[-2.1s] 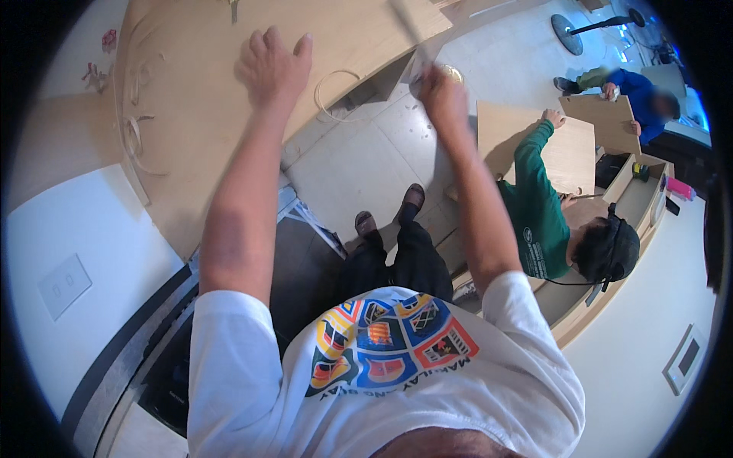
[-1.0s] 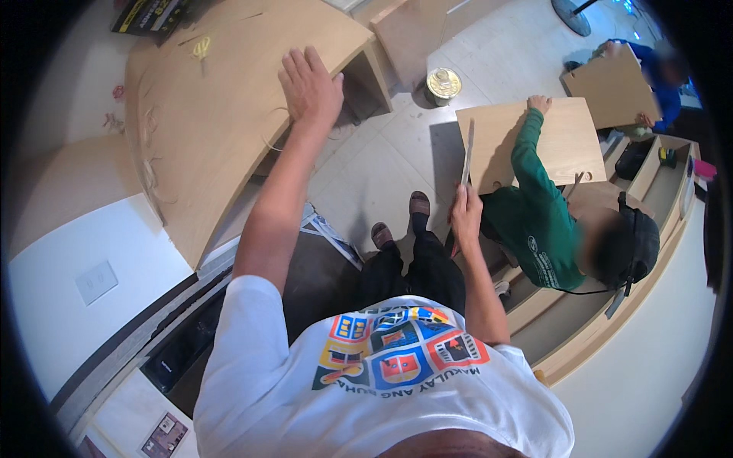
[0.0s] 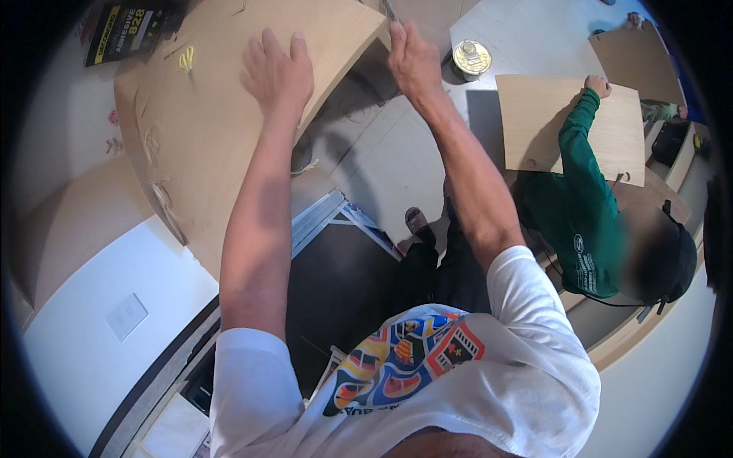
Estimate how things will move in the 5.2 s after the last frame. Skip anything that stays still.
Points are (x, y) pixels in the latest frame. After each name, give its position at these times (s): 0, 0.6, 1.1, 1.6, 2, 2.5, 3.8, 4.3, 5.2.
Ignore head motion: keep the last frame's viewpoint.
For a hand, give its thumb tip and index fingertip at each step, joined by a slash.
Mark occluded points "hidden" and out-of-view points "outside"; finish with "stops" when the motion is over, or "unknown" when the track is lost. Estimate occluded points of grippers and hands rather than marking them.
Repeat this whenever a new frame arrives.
metal file with red and black handle: (394, 21) (383, 84) (402, 21) (406, 102) (402, 98) (395, 21) (408, 41) (401, 66) (394, 19)
right hand: (389, 45)/(401, 50) (381, 94)/(394, 97) (400, 47)/(414, 54) (407, 112)/(420, 117) (405, 100)/(418, 103) (401, 39)/(419, 54) (412, 57)/(431, 70) (403, 82)/(422, 93) (371, 29)/(386, 39)

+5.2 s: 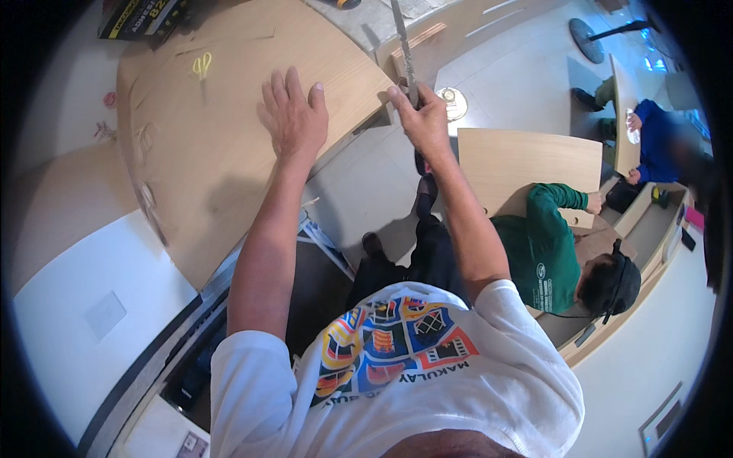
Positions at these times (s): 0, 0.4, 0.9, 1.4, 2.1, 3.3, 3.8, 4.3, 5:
metal file with red and black handle: (412, 86) (439, 93) (414, 137) (419, 128) (415, 93) (333, 179) (343, 202) (335, 201) (382, 149)
left hand: (319, 86)/(290, 68) (312, 96)/(285, 77) (345, 67)/(297, 68) (347, 64)/(297, 65) (377, 173)/(353, 144) (310, 177)/(304, 149) (314, 178)/(321, 155) (310, 174)/(307, 155) (315, 179)/(306, 152)
right hand: (392, 91)/(399, 101) (413, 108)/(416, 122) (403, 150)/(395, 164) (406, 133)/(400, 146) (380, 85)/(403, 84) (331, 145)/(356, 143) (358, 202)/(366, 194) (357, 200)/(363, 195) (394, 164)/(401, 159)

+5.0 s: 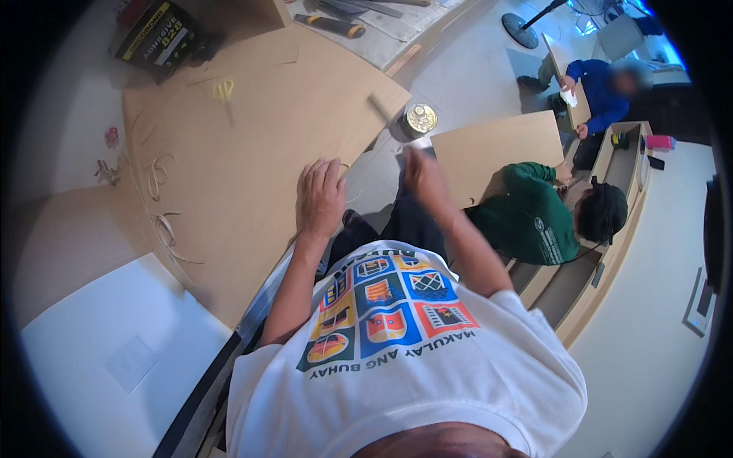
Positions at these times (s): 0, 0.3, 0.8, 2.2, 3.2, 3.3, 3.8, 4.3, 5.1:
metal file with red and black handle: (403, 139) (455, 90) (442, 52) outside stops
yellow and black utility knife: (329, 25) (329, 25) (329, 25) (329, 25) (381, 142) (378, 154) (366, 164) (336, 161) (320, 149)
thin curled strip of wood edge banding: (345, 166) (345, 166) (345, 166) (345, 166) (319, 158) (316, 160) (314, 185) (299, 187) (340, 183)
left hand: (343, 181)/(334, 156) (370, 170)/(355, 135) (397, 106)/(383, 79) (335, 191)/(314, 180) (282, 189)/(278, 181) (284, 186)/(280, 178) (290, 204)/(293, 197) (265, 209)/(267, 192) (330, 189)/(327, 187)
right hand: (404, 158)/(407, 154) (454, 92)/(453, 99) (439, 61)/(440, 49) (374, 54)/(373, 58) (366, 138)/(371, 142) (361, 154)/(370, 157) (351, 171)/(362, 167) (334, 173)/(337, 156) (325, 153)/(324, 146)

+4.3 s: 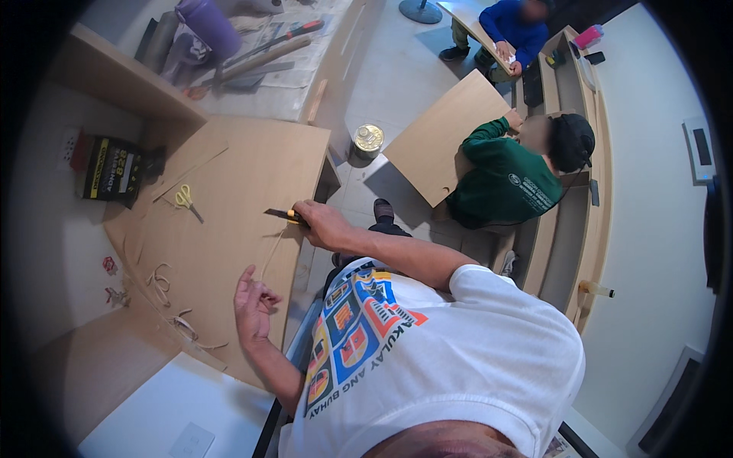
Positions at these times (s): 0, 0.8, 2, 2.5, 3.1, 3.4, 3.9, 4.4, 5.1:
yellow and black utility knife: (300, 219) (283, 215) (250, 214) (268, 181) (317, 190) (309, 202) (315, 203) (336, 227) (337, 227)
thin curled strip of wood edge banding: (269, 256) (301, 238) (248, 236) (265, 211) (259, 212) (256, 211) (264, 208) (255, 213) (263, 215)
left hand: (258, 283)/(256, 269) (306, 244)/(304, 244) (290, 224)/(286, 231) (285, 206)/(288, 218) (284, 214)/(279, 219) (272, 217)/(267, 223) (273, 215)/(270, 222) (280, 213)/(276, 220) (282, 219)/(276, 224)
right hand: (304, 230)/(299, 215) (288, 217)/(285, 211) (262, 216)/(257, 213) (257, 197)/(265, 188) (300, 202)/(320, 189) (293, 218)/(313, 203) (302, 214)/(318, 202) (325, 221)/(335, 231) (325, 226)/(337, 232)

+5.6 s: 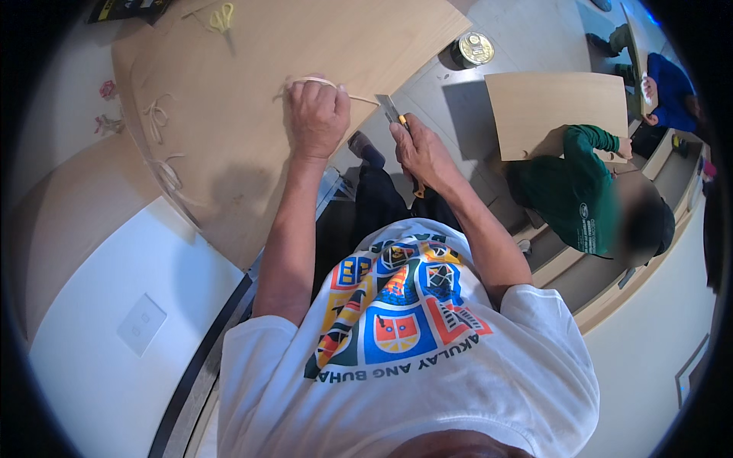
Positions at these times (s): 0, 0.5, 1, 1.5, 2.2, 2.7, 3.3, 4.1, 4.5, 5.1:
yellow and black utility knife: (407, 134) (395, 131) (402, 137) (398, 137) (388, 138) (391, 140) (389, 142) (383, 150) (384, 146) (379, 149)
thin curled strip of wood edge banding: (317, 79) (312, 77) (314, 79) (308, 80) (303, 80) (300, 88) (296, 97) (285, 108) (283, 106) (276, 115)
left hand: (342, 88)/(334, 94) (335, 85)/(328, 94) (335, 86)/(330, 97) (329, 90)/(323, 100) (323, 93)/(320, 101) (319, 97)/(317, 106) (312, 104)/(308, 113) (301, 116)/(297, 123) (296, 112)/(295, 121) (286, 120)/(286, 130)
right hand: (393, 128)/(401, 139) (382, 120)/(389, 134) (386, 123)/(396, 138) (384, 124)/(393, 137) (375, 128)/(384, 139) (379, 132)/(386, 145) (373, 131)/(383, 144) (371, 138)/(380, 148) (369, 140)/(377, 150) (366, 140)/(373, 150)

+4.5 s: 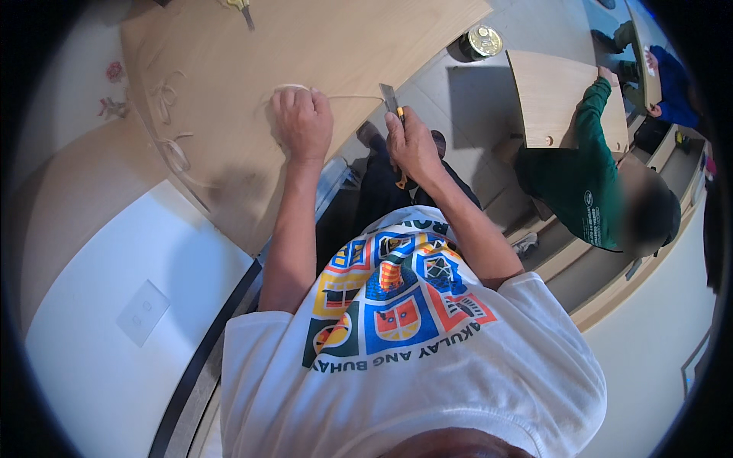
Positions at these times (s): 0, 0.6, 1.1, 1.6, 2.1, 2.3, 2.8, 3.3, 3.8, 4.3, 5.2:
yellow and black utility knife: (401, 126) (396, 129) (403, 82) (410, 87) (407, 91) (410, 94) (420, 92) (408, 89) (412, 90) (412, 91) (432, 76)
thin curled strip of wood edge banding: (298, 86) (290, 95) (303, 97) (311, 106) (310, 104) (302, 105) (302, 132) (302, 132) (338, 99) (323, 46) (308, 57)
left hand: (313, 91)/(311, 100) (302, 99)/(302, 109) (318, 102)/(307, 112) (326, 109)/(310, 119) (323, 114)/(310, 120) (331, 131)/(317, 137) unknown
right hand: (387, 119)/(394, 131) (384, 120)/(390, 130) (377, 79)/(400, 83) (383, 85)/(404, 84) (384, 90)/(408, 88) (377, 100)/(397, 98) (393, 89)/(414, 91) (383, 86)/(403, 91) (387, 87)/(405, 90) (388, 87)/(406, 91) (407, 71)/(423, 76)

